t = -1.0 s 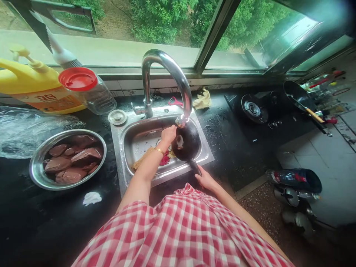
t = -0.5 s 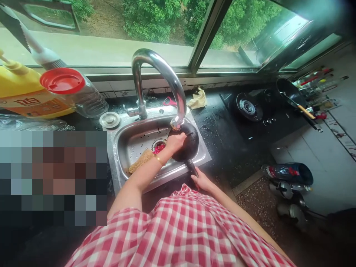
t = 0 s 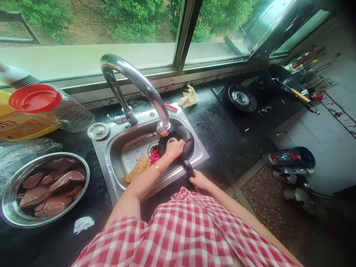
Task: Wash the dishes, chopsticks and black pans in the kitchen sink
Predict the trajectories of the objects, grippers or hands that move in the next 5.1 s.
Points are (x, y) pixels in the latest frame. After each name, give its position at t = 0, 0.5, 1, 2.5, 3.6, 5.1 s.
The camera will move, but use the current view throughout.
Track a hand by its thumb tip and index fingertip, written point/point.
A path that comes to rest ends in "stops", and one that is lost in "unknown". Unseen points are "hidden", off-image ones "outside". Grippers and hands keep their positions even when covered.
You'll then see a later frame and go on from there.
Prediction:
black frying pan: (177, 143) (176, 147) (174, 148) (172, 150) (173, 146) (177, 145)
left hand: (181, 140)/(179, 142) (175, 140)/(172, 142) (172, 137)/(170, 140) (161, 140)/(158, 142) (163, 137)/(160, 139) (173, 137)/(171, 139)
right hand: (190, 180)/(188, 176) (189, 180)/(187, 176) (188, 180)/(186, 176) (180, 172)/(179, 163) (181, 171)/(180, 162) (182, 170)/(183, 160)

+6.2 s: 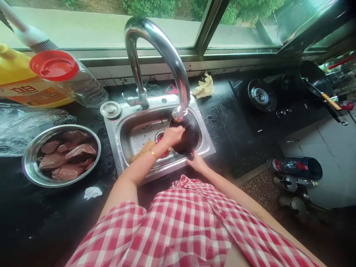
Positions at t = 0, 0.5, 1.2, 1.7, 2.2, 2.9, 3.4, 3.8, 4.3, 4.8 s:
black frying pan: (186, 134) (185, 135) (186, 133) (181, 132) (183, 132) (182, 135) (180, 136) (178, 140) (180, 135) (181, 135)
left hand: (184, 129)/(180, 131) (185, 125)/(181, 127) (184, 142)/(179, 143) (183, 150)/(176, 151) (181, 142)/(175, 143) (182, 138)/(175, 139) (180, 138)/(173, 139) (178, 131)/(171, 133) (178, 141)/(172, 143) (167, 121)/(164, 126)

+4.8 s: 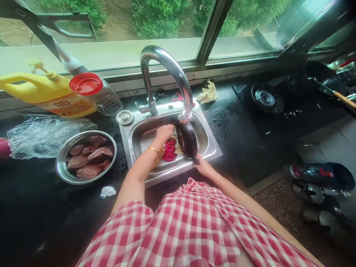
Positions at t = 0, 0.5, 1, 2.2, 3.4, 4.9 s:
black frying pan: (187, 138) (189, 140) (188, 140) (191, 139) (186, 142) (184, 145)
left hand: (174, 125)/(171, 130) (182, 127)/(178, 130) (183, 128)/(179, 131) (187, 131)/(183, 134) (180, 132)/(178, 138) (174, 134)/(179, 127)

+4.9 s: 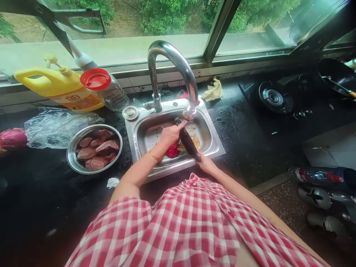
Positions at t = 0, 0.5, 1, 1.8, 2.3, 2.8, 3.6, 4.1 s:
black frying pan: (187, 141) (188, 140) (186, 138) (192, 136) (185, 137) (181, 134) stops
left hand: (178, 129)/(183, 123) (181, 127)/(184, 121) (180, 126)/(182, 121) (186, 131)/(186, 126) (189, 139)/(187, 140) (178, 128)/(177, 130) (180, 130)/(178, 131) (179, 126)/(176, 127)
right hand: (197, 162)/(195, 151) (197, 162)/(195, 152) (197, 162)/(196, 152) (194, 161)/(197, 151) (192, 159)/(190, 152) (184, 147)/(186, 145) (185, 146)/(187, 144) (184, 146)/(184, 142)

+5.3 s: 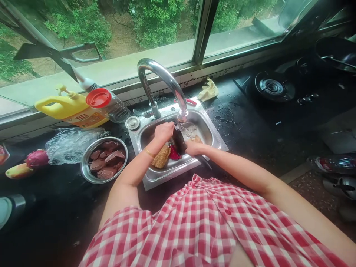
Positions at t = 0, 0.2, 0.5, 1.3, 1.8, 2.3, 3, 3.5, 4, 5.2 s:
black frying pan: (178, 139) (180, 140) (183, 138) (187, 131) (189, 130) (188, 133) (190, 131) (191, 134) (188, 137) (187, 137)
small metal knife: hidden hidden hidden hidden hidden hidden hidden hidden (172, 141) (204, 136)
left hand: (177, 131)/(174, 133) (177, 131)/(174, 133) (181, 136)/(178, 139) (176, 138)/(176, 133) (174, 142)/(176, 137) (181, 140)/(182, 136) (171, 132)/(171, 126) (175, 136)/(175, 131) (172, 145)/(172, 140) (186, 162)/(184, 159)
right hand: (188, 154)/(186, 152) (187, 155)/(184, 152) (193, 155)/(191, 150) (187, 147)/(190, 145) (189, 148)/(194, 147) (188, 149)/(192, 149) (195, 139)/(199, 143) (193, 145)/(195, 148) (190, 159)/(193, 156) (208, 138)/(206, 140)

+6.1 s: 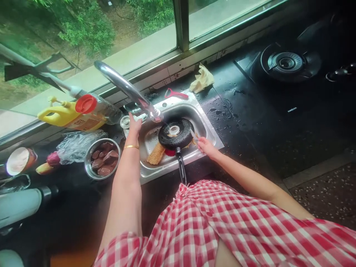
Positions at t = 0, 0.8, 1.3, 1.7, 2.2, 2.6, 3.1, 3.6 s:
black frying pan: (176, 133) (178, 131) (180, 144) (178, 146) (176, 147) (176, 148) stops
small metal knife: (194, 136) (189, 133) (180, 144) (179, 152) (179, 150) (183, 155) (175, 150) (174, 159)
left hand: (143, 117)/(142, 115) (180, 151)/(185, 151) (185, 164)/(182, 166) (184, 169)/(182, 169) stops
right hand: (196, 142)/(198, 142) (193, 137)/(190, 137) (190, 146)/(185, 146) (190, 154)/(182, 150) (187, 154)/(183, 151) (187, 154)/(186, 153) (181, 153)/(181, 153) (180, 157)/(180, 156)

